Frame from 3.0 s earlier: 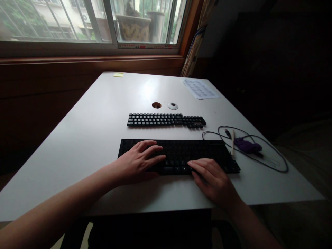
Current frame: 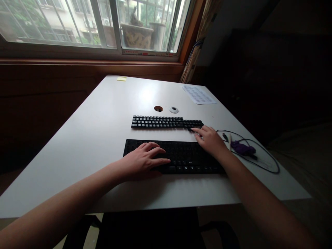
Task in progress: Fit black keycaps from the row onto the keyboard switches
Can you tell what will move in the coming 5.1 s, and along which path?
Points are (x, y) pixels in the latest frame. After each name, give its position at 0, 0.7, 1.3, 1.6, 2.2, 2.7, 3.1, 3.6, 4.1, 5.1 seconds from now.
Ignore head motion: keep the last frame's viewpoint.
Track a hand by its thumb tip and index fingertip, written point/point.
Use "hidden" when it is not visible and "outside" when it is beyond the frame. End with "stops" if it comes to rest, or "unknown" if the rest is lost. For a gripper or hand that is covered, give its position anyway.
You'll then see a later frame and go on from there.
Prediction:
black keycap: (190, 130) (190, 132) (189, 134) (195, 139) (208, 161) (208, 162) (208, 162) (208, 161) (207, 162) hidden
right hand: (196, 134)/(192, 129) (195, 134)/(191, 132) (191, 134)/(189, 134) (197, 140)/(195, 140) (211, 162)/(208, 161) (212, 163)/(208, 162) (211, 164)/(207, 163) (209, 160)/(206, 155) (208, 160)/(206, 156) (212, 164)/(204, 158)

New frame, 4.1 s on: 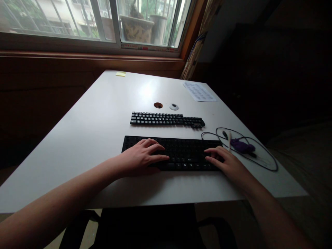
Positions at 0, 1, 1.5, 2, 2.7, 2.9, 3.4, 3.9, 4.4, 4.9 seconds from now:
right hand: (207, 157)/(205, 153) (211, 161)/(203, 155) (209, 157)/(204, 150) (211, 157)/(210, 145) (215, 164)/(209, 160) stops

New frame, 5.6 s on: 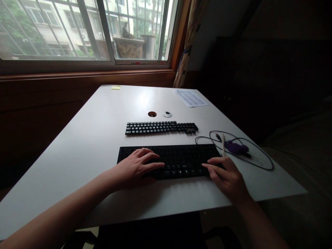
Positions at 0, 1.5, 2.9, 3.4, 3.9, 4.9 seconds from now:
black keycap: (187, 132) (187, 132) (186, 137) (203, 149) (214, 163) (214, 164)
left hand: (153, 178)/(165, 165) (123, 150)/(124, 151) stops
right hand: (210, 170)/(203, 164) (210, 163)/(203, 160) (188, 137)/(186, 135) (206, 150)/(205, 149) (215, 165)/(213, 163) (215, 166)/(212, 164)

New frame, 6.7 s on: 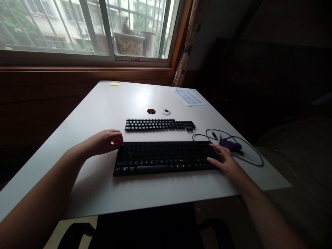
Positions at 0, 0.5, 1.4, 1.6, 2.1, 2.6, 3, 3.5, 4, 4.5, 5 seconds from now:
black keycap: (187, 129) (187, 129) (187, 129) (187, 129) (187, 129) (187, 129) (187, 129) (187, 130) (191, 132) (211, 156) (211, 158)
right hand: (208, 157)/(210, 145) (211, 155)/(212, 145) (210, 155)/(212, 145) (209, 156)/(212, 145) (209, 156)/(212, 145) (213, 153)/(213, 146) (206, 138)/(201, 136) (189, 129)/(187, 129) (191, 133)/(190, 133) (213, 156)/(211, 156) (213, 159)/(211, 159)

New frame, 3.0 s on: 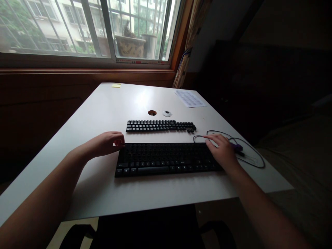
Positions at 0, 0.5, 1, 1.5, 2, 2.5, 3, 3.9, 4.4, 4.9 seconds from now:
black keycap: (189, 131) (189, 131) (192, 134) (212, 158) (212, 160) stops
right hand: (207, 140)/(202, 138) (190, 130)/(188, 131) (192, 134)/(192, 134) (214, 158)/(213, 157) (214, 161)/(213, 160) (214, 161)/(213, 160) (215, 161)/(213, 160) (215, 159)/(218, 146) stops

